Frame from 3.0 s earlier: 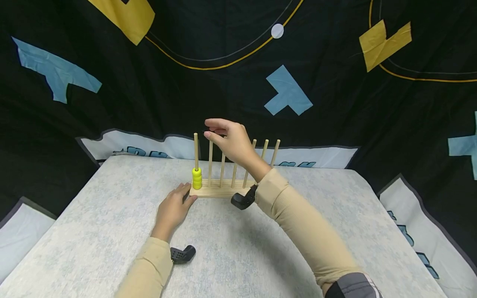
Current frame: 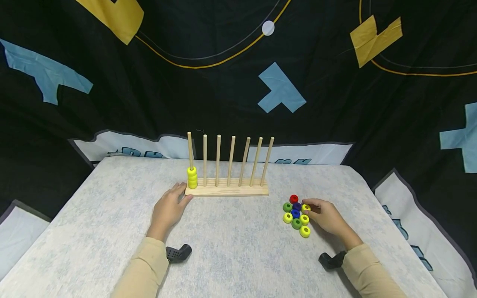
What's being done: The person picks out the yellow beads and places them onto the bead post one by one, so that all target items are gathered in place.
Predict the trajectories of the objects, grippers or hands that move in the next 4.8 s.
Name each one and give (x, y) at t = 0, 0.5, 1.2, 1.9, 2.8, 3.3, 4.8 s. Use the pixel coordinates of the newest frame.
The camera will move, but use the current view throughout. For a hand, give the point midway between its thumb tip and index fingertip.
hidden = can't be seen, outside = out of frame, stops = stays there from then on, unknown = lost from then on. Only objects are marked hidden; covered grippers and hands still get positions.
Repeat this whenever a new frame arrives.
yellow bead: (306, 208) (307, 203) (284, 195) (245, 183) (217, 140) (207, 132) (192, 165)
right hand: (296, 205) (298, 201) (274, 193) (236, 183) (209, 140) (197, 132) (188, 133)

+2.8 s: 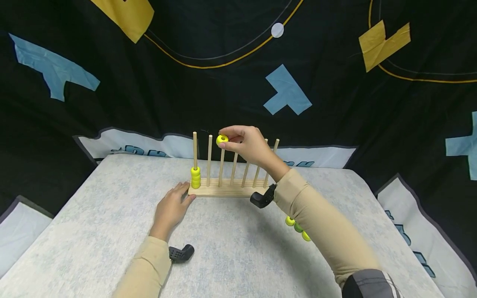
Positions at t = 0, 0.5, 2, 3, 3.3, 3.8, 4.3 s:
yellow bead: (222, 141) (212, 133) (196, 165) stops
right hand: (214, 140) (203, 132) (195, 132) (258, 162) (284, 174) (300, 206) (301, 218)

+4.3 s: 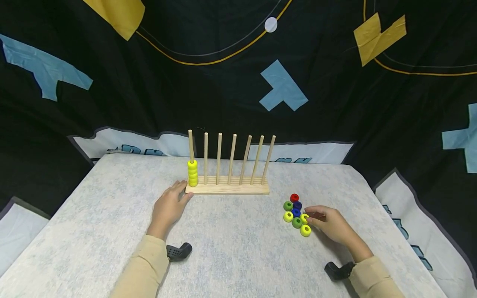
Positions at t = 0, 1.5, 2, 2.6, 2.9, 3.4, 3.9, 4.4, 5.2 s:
yellow bead: (305, 219) (276, 200) (249, 181) (230, 142) (220, 131) (197, 127) (190, 130) (191, 158) (191, 158)
right hand: (298, 214) (269, 198) (244, 181) (224, 141) (215, 130) (192, 126) (184, 128) (187, 126) (217, 136)

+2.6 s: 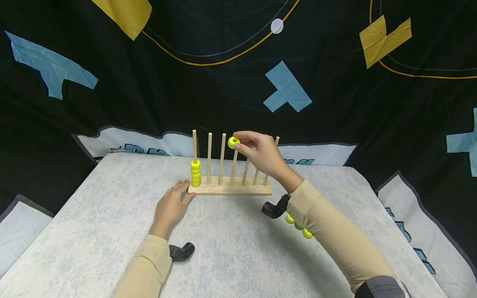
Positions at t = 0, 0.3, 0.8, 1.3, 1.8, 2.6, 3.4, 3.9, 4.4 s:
yellow bead: (234, 142) (225, 131) (201, 127) (194, 130) (195, 158) stops
right hand: (229, 141) (219, 130) (196, 126) (188, 128) (192, 126) (222, 137) (268, 162) (289, 183) (300, 213)

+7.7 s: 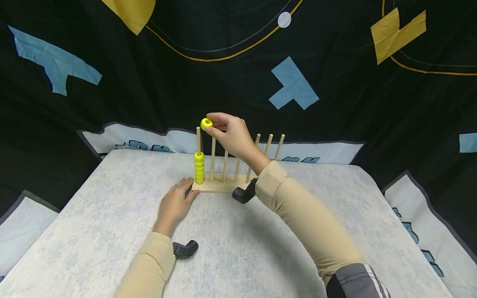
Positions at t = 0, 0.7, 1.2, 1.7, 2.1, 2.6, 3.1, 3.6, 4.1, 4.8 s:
yellow bead: (206, 124) (199, 151) stops
yellow bead: (296, 217) (296, 217) (296, 217) (296, 217) (296, 217) (296, 217) (296, 216) (294, 217) (292, 216) (269, 191)
right hand: (201, 124) (195, 123) (214, 130) (257, 152) (286, 173) (289, 212) (287, 214) (285, 215) (283, 215) (261, 190)

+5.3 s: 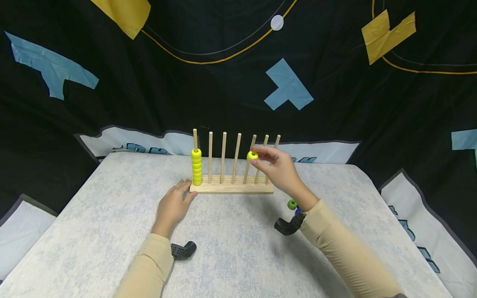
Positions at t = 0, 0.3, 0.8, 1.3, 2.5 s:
yellow bead: (252, 156) (244, 135) (221, 123) (200, 123) (196, 146)
right hand: (245, 155) (237, 135) (213, 122) (194, 122) (200, 132)

